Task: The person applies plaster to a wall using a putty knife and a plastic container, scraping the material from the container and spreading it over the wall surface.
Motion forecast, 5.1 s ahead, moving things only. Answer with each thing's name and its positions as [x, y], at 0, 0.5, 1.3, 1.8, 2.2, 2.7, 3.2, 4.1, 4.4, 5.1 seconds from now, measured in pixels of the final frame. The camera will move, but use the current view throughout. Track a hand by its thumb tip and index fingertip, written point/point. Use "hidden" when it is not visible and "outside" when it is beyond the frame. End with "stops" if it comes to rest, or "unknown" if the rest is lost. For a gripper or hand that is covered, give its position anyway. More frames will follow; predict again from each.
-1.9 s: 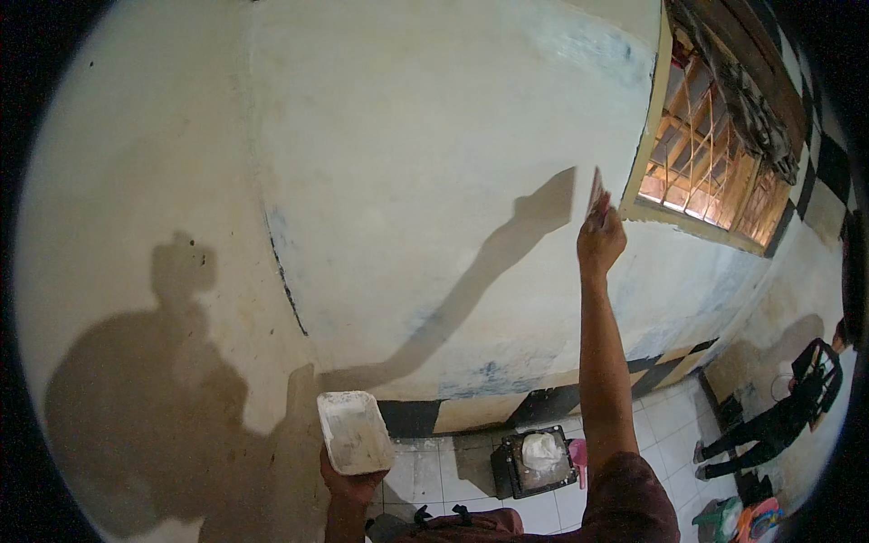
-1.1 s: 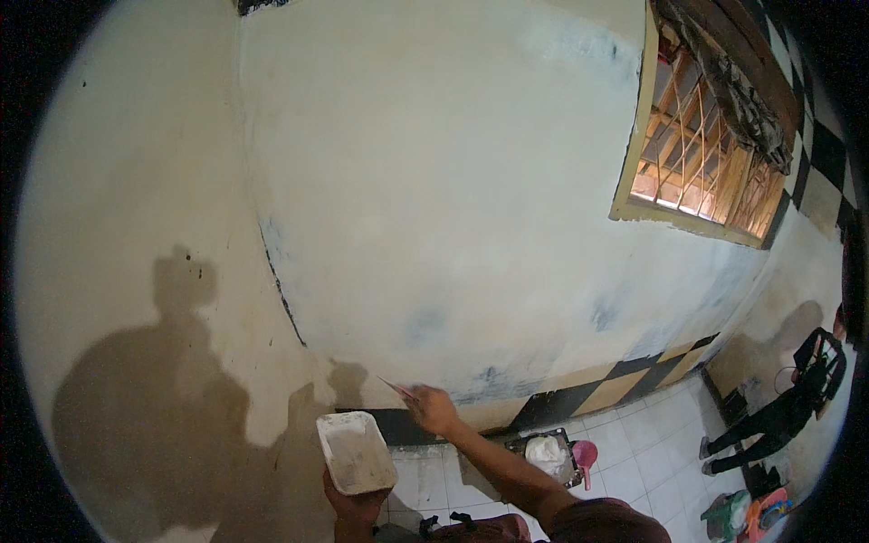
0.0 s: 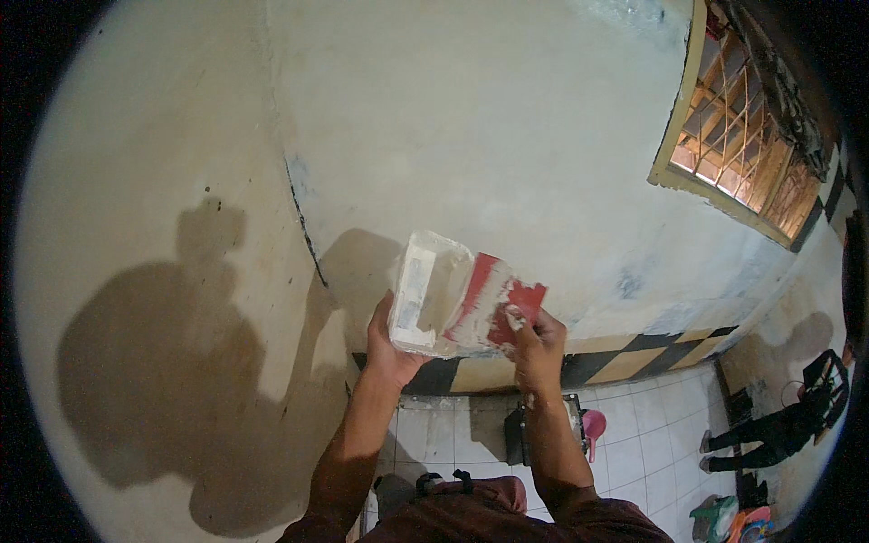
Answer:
white plastic container: [429, 293] [423, 299] [432, 306] [435, 308] [435, 311] [423, 312] [422, 320] [415, 331] [417, 330] [402, 340]
red putty knife: [493, 304] [460, 296] [461, 304] [462, 307] [464, 308] [461, 320] [467, 314] [458, 332] [467, 326] [448, 332]
left hand: [389, 295]/[426, 285] [389, 294]/[422, 290] [399, 298]/[430, 296] [405, 299]/[435, 300] [404, 300]/[432, 300] [405, 299]/[418, 307] [396, 312]/[414, 315] [396, 319]/[405, 324] [384, 328]/[409, 328] [370, 341]/[393, 336]
right hand: [513, 309]/[504, 306] [479, 300]/[471, 297] [481, 310]/[473, 306] [482, 312]/[475, 306] [487, 312]/[478, 308] [484, 320]/[475, 313] [487, 317]/[474, 315] [480, 330]/[470, 326] [488, 327]/[474, 326] [468, 331]/[454, 329]

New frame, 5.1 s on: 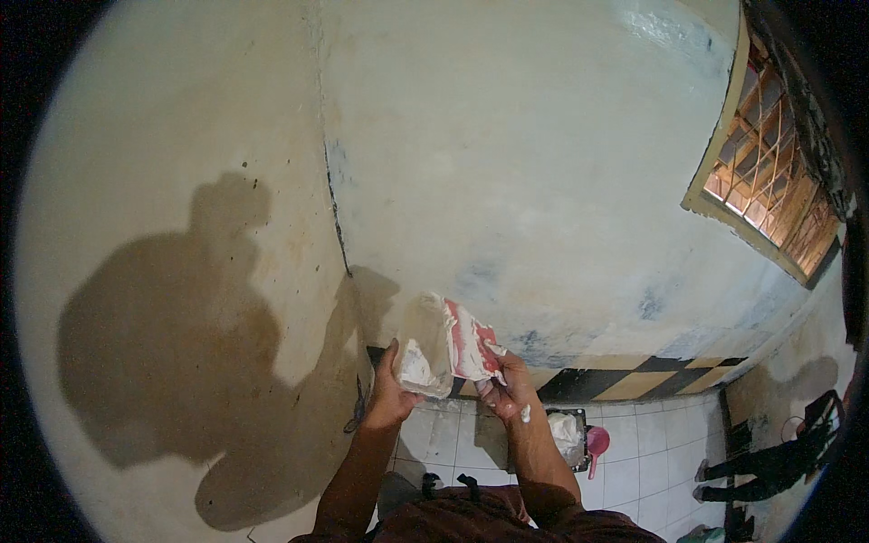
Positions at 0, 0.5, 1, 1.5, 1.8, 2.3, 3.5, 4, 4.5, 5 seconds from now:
white plastic container: [425, 346] [388, 369] [356, 368] [357, 363] [358, 351] [359, 351] [360, 354] [357, 361] [353, 365] [367, 368]
red putty knife: [472, 343] [449, 254] [454, 14] [362, 26] [394, 32] outside outside outside [343, 46] outside
left hand: [394, 344]/[416, 341] [354, 371]/[385, 359] [319, 373]/[353, 363] [321, 368]/[354, 357] [319, 360]/[357, 346] [320, 360]/[356, 345] [321, 361]/[357, 347] [316, 369]/[354, 353] [312, 372]/[351, 359] [325, 371]/[365, 361]
right hand: [493, 344]/[478, 341] [459, 272]/[456, 264] [434, 36]/[453, 13] [392, 40]/[356, 35] [413, 57]/[392, 42] outside outside outside [377, 40]/[365, 40] outside

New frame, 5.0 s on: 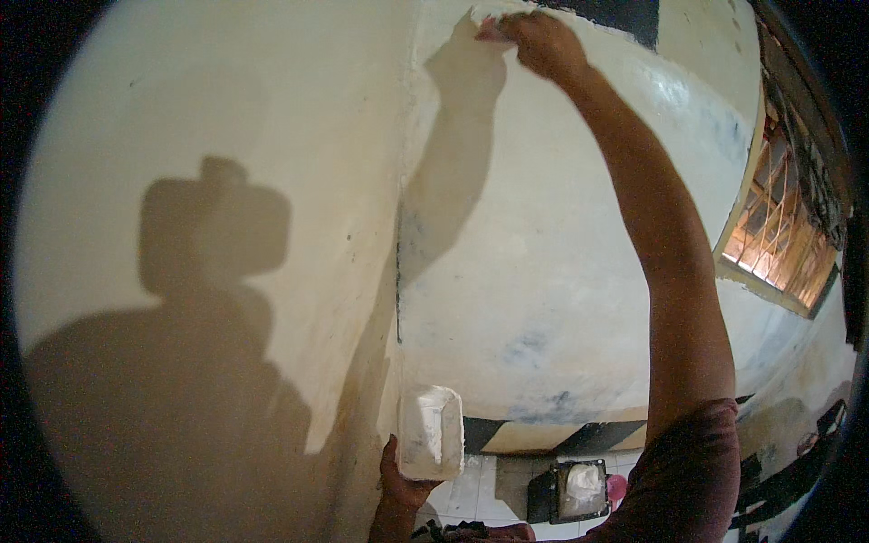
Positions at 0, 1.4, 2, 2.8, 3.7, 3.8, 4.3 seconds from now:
white plastic container: [430, 433] [429, 433] [439, 430] [429, 421] [420, 430] [418, 432] [411, 430]
red putty knife: [494, 27] [572, 37] [561, 185] [510, 223] [453, 117] [445, 40] [452, 257]
left hand: [389, 437]/[425, 426] [387, 438]/[422, 427] [399, 432]/[432, 424] [388, 425]/[423, 415] [378, 436]/[413, 424] [377, 438]/[413, 424] [371, 438]/[407, 425]
right hand: [524, 37]/[497, 26] [592, 64]/[567, 37] [573, 207]/[557, 176] [523, 256]/[516, 237] [468, 139]/[454, 126] [476, 51]/[451, 42] [436, 281]/[433, 254]

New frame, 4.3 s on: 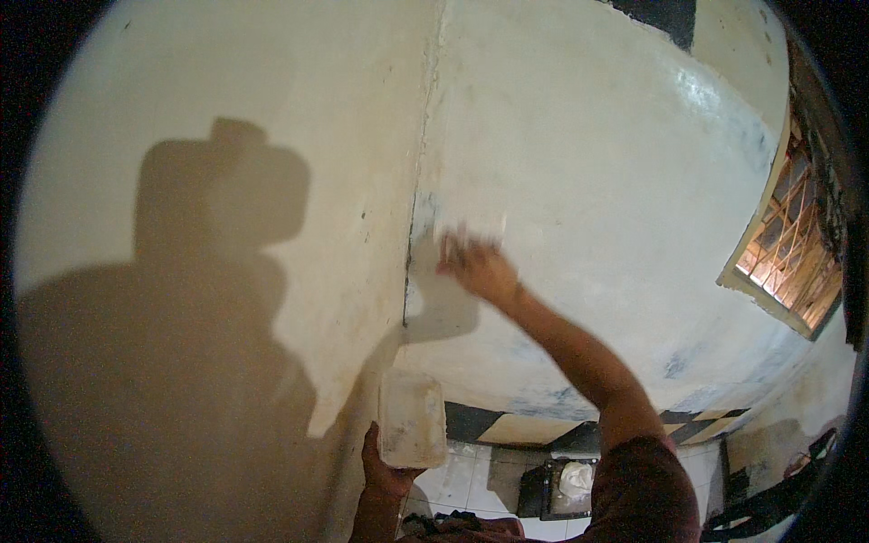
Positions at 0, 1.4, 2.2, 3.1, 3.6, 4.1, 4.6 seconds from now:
white plastic container: [411, 419] [420, 430] [429, 435] [412, 442] [402, 447] [410, 451] [405, 458]
red putty knife: [466, 244] [471, 80] [538, 17] [457, 211] [447, 241] [450, 219] [436, 295]
left hand: [370, 425]/[407, 413] [377, 434]/[411, 422] [394, 438]/[423, 428] [371, 448]/[407, 436] [363, 451]/[397, 438] [372, 457]/[404, 447] [368, 461]/[401, 449]
right hand: [448, 268]/[446, 240] [465, 97]/[461, 82] [552, 31]/[542, 27] [457, 244]/[446, 218] [471, 268]/[468, 262] [438, 239]/[438, 213] [440, 325]/[428, 302]

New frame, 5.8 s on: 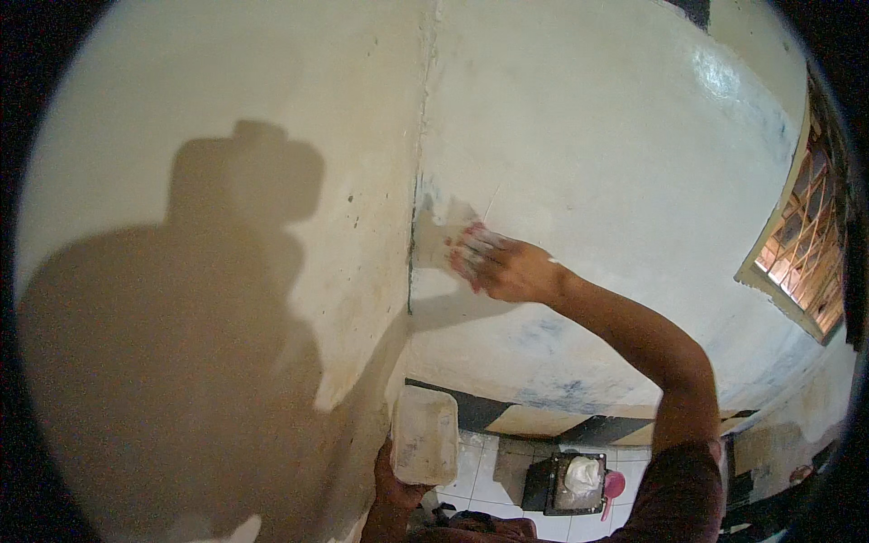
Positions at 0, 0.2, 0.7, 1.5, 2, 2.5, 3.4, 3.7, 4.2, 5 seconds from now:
white plastic container: [425, 434] [415, 448] [404, 443] [417, 443] [416, 448] [413, 445] [408, 445] [419, 444] [400, 451] [401, 462]
red putty knife: [471, 250] [435, 223] [540, 249] [623, 228] [579, 94] [522, 269] [464, 214] [505, 71] [452, 257] [443, 360]
left hand: [392, 439]/[419, 426] [380, 454]/[406, 439] [361, 446]/[399, 433] [375, 449]/[412, 439] [373, 452]/[411, 442] [374, 447]/[409, 439] [370, 450]/[402, 444] [377, 447]/[415, 436] [360, 453]/[395, 440] [365, 467]/[395, 458]
right hand: [480, 281]/[460, 252] [454, 251]/[435, 231] [551, 299]/[534, 269] [639, 258]/[633, 230] [582, 122]/[580, 109] [528, 289]/[515, 259] [474, 239]/[464, 205] [496, 94]/[488, 70] [461, 280]/[457, 271] [429, 375]/[429, 359]

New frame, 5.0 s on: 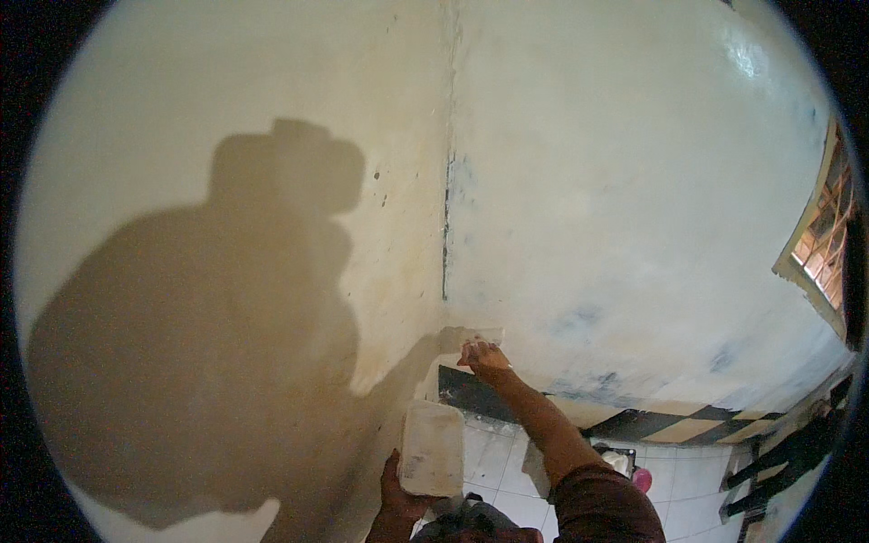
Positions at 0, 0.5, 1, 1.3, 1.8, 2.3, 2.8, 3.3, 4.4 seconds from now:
white plastic container: [432, 449] [438, 453] [443, 439] [462, 444] [443, 451] [437, 449] [437, 447] [445, 446] [451, 432]
red putty knife: [479, 345] [467, 309] [526, 321] [567, 357] [492, 274] [471, 201] [480, 206] [496, 165] outside
left hand: [394, 453]/[425, 445] [396, 460]/[430, 449] [408, 444]/[437, 436] [423, 444]/[456, 434] [406, 454]/[436, 444] [400, 451]/[432, 443] [397, 450]/[429, 444] [407, 447]/[441, 438] [405, 428]/[445, 420]
right hand: [465, 360]/[466, 343] [476, 328]/[464, 317] [532, 340]/[517, 322] [567, 373]/[556, 352] [488, 295]/[484, 279] [503, 218]/[502, 216] [470, 227]/[464, 198] [530, 179]/[522, 173] outside

